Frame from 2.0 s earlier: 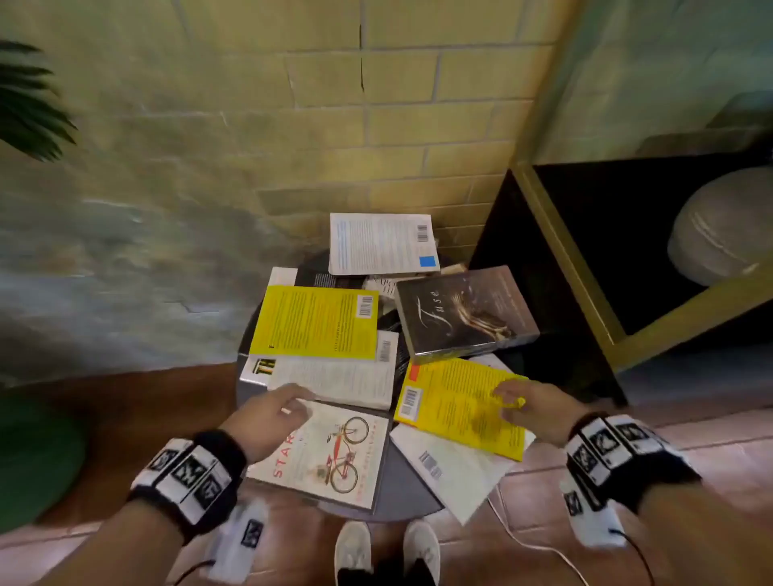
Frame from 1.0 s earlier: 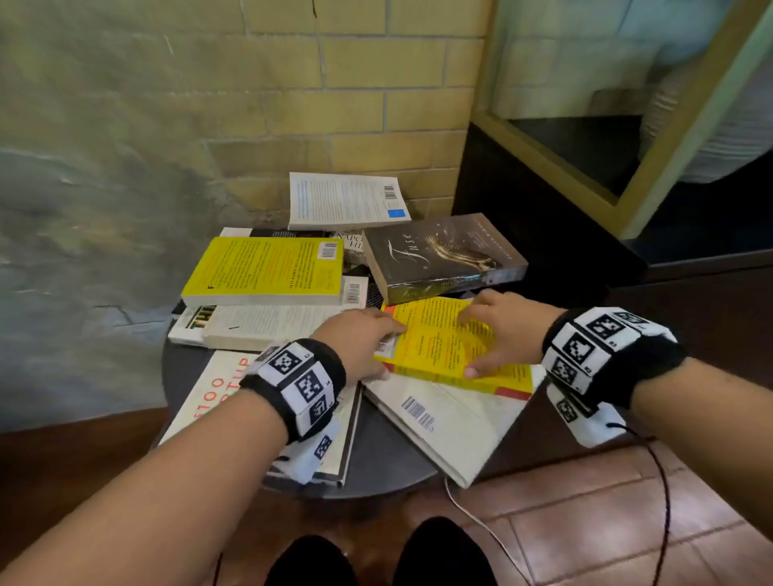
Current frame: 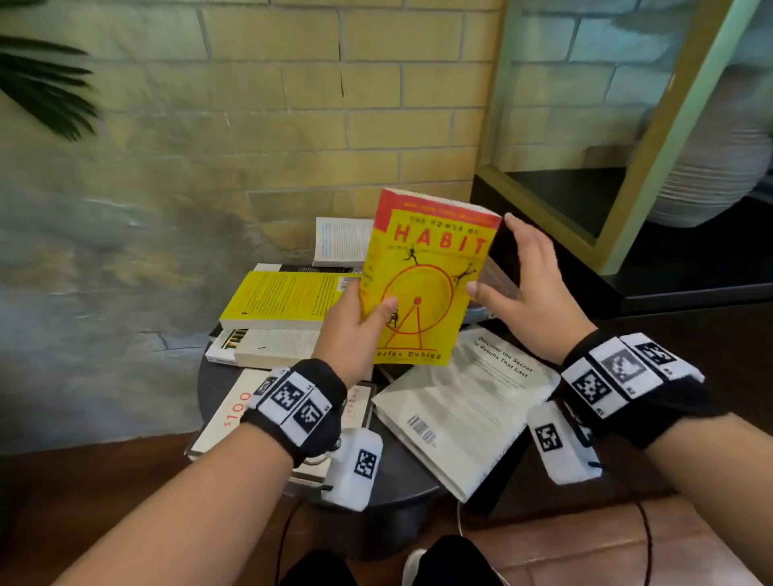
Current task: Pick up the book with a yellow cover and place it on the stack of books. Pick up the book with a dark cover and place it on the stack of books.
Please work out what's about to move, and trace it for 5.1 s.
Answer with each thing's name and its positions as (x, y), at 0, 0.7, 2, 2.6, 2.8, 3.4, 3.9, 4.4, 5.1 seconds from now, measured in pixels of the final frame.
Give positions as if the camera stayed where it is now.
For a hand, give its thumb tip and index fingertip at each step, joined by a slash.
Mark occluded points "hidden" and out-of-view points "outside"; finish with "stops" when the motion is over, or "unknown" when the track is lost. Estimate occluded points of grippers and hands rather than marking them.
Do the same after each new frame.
yellow book, The Power of Habit: (424, 280) (287, 287) (294, 321) stops
dark gray book, Fuse: (493, 284) (493, 284) (434, 273) (395, 227) (337, 231) (293, 269) stops
white book, Atomic Habits: (466, 405) (466, 405) (466, 405) (466, 405) (466, 405) (466, 405) (457, 405) (454, 411) (436, 338)
left hand: (394, 294)/(388, 283) (304, 320)/(267, 290) (429, 296)/(400, 286) (354, 242)/(328, 215) (280, 242)/(261, 218) (247, 290)/(221, 258) (413, 417)/(412, 365) (450, 493)/(457, 415) (377, 359)/(379, 346)
right hand: (468, 286)/(502, 219) (314, 305)/(331, 281) (438, 318)/(422, 277) (452, 269)/(441, 222) (402, 266)/(386, 226) (367, 305)/(352, 250) (453, 355)/(478, 330) (462, 377)/(492, 337) (477, 316)/(538, 277)

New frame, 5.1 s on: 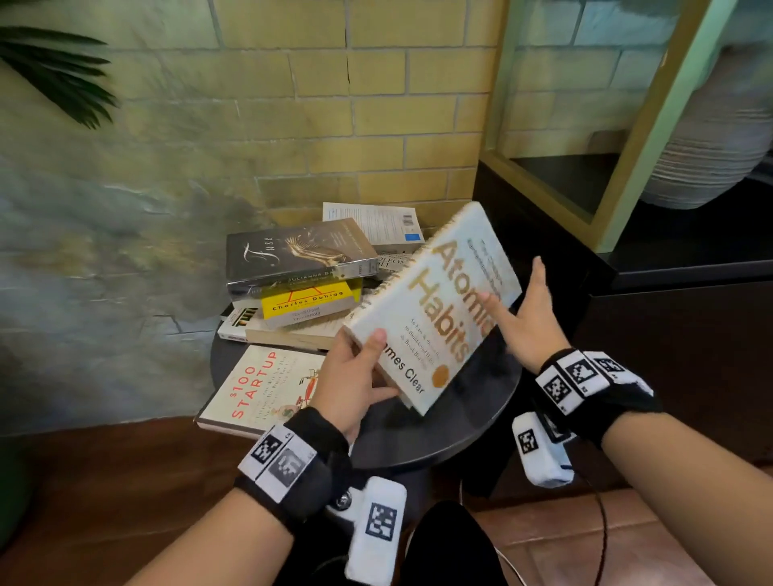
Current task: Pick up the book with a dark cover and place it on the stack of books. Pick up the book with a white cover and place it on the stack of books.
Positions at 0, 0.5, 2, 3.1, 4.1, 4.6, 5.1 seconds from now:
white book, Atomic Habits: (435, 308) (439, 285) (328, 441) (350, 380) (467, 378) stops
black book, Man's Search for Meaning: hidden hidden (419, 306) (379, 227) (390, 226) stops
left hand: (379, 330)/(381, 318) (380, 320)/(370, 306) (294, 392)/(302, 387) (314, 333)/(320, 334) (457, 432)/(447, 362) (437, 281)/(417, 271) (436, 284)/(416, 275)
right hand: (476, 291)/(537, 256) (459, 286)/(491, 238) (427, 315)/(459, 283) (410, 260)/(403, 240) (468, 331)/(477, 316) (459, 271)/(475, 258) (449, 280)/(458, 258)

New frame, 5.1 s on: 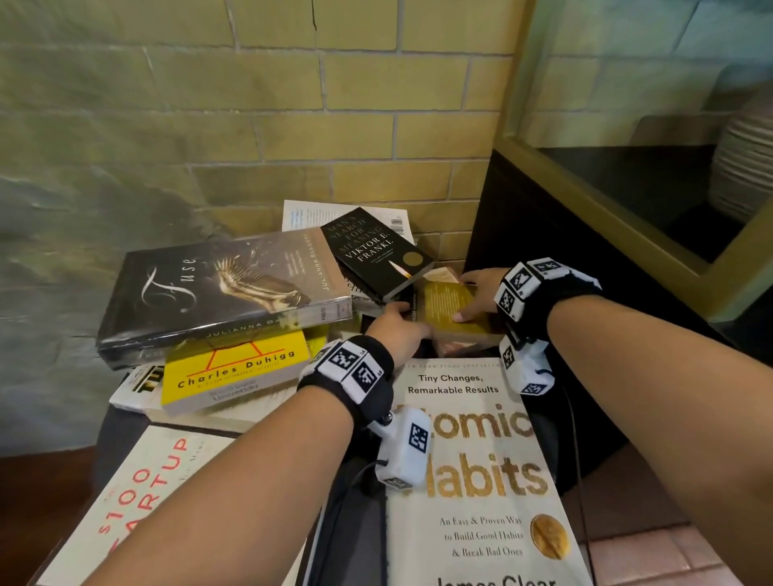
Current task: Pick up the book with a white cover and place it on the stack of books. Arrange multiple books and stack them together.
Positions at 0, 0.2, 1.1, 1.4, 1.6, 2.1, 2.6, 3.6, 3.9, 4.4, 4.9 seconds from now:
yellow book, The Tempest: (459, 308) (462, 309) (425, 273) (259, 256) (238, 275) (221, 328) stops
cream book, Have a Little Faith: (453, 346) (453, 346) (455, 321) (456, 313) (450, 311) (443, 298) (452, 301) (304, 230) (248, 247) (247, 251) (241, 253)
left hand: (434, 325)/(406, 306) (429, 313)/(413, 310) (394, 286)/(396, 280) (240, 238)/(222, 225) (230, 271)/(203, 241) (461, 328)/(442, 311) (452, 338)/(444, 336) (254, 219)/(281, 245) (217, 256)/(205, 246) (203, 273)/(187, 235) unknown
right hand: (451, 317)/(463, 283) (451, 319)/(463, 281) (438, 263)/(440, 252) (453, 297)/(471, 280) (441, 315)/(473, 292) (456, 320)/(481, 289) (460, 318)/(482, 289) (323, 316)/(311, 249) (248, 313)/(244, 256) (289, 348)/(300, 243) unknown

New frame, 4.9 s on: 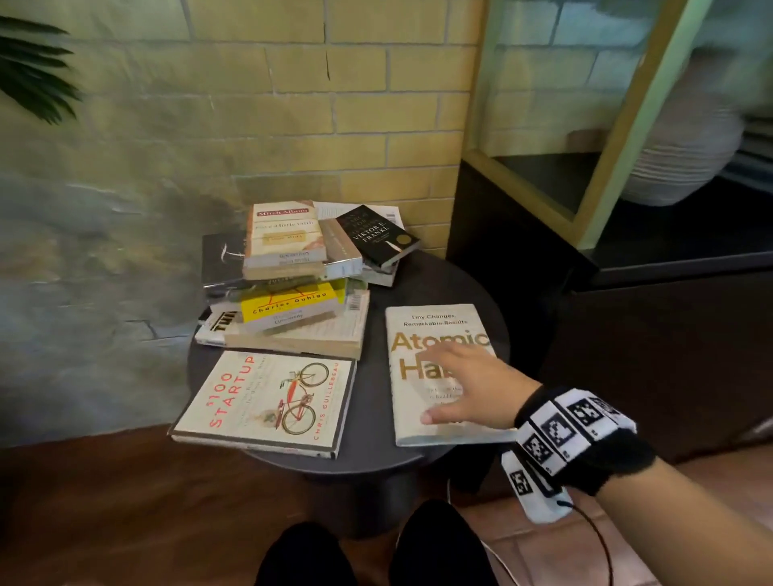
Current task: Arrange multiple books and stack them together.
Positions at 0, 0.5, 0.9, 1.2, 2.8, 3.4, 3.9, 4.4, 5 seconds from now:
yellow book, The Tempest: (284, 271) (284, 271) (284, 271) (284, 271) hidden hidden (257, 428) stops
cream book, Have a Little Faith: (284, 233) (284, 233) (284, 233) (284, 233) hidden hidden (284, 380) stops

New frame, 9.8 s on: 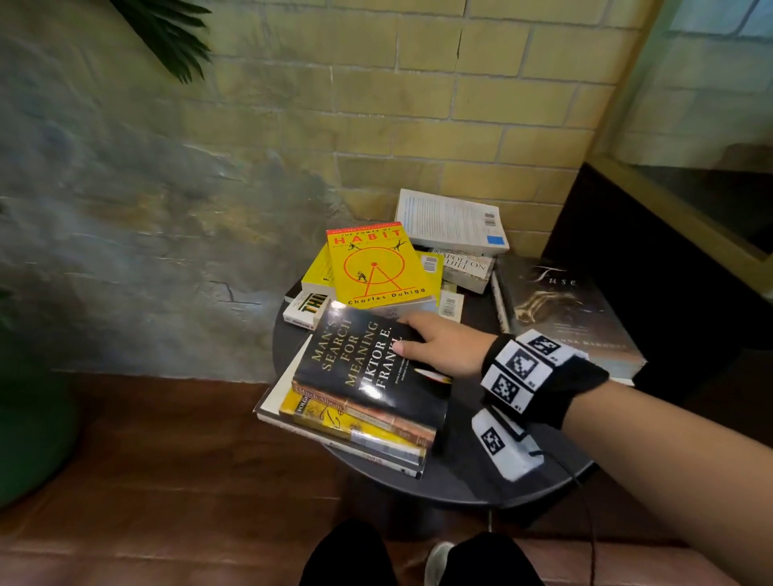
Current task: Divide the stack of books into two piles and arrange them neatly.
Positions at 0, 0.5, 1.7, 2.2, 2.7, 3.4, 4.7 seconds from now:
white book, How Not to Be Wrong: (451, 221) (451, 221) hidden hidden hidden (431, 232) (573, 285)

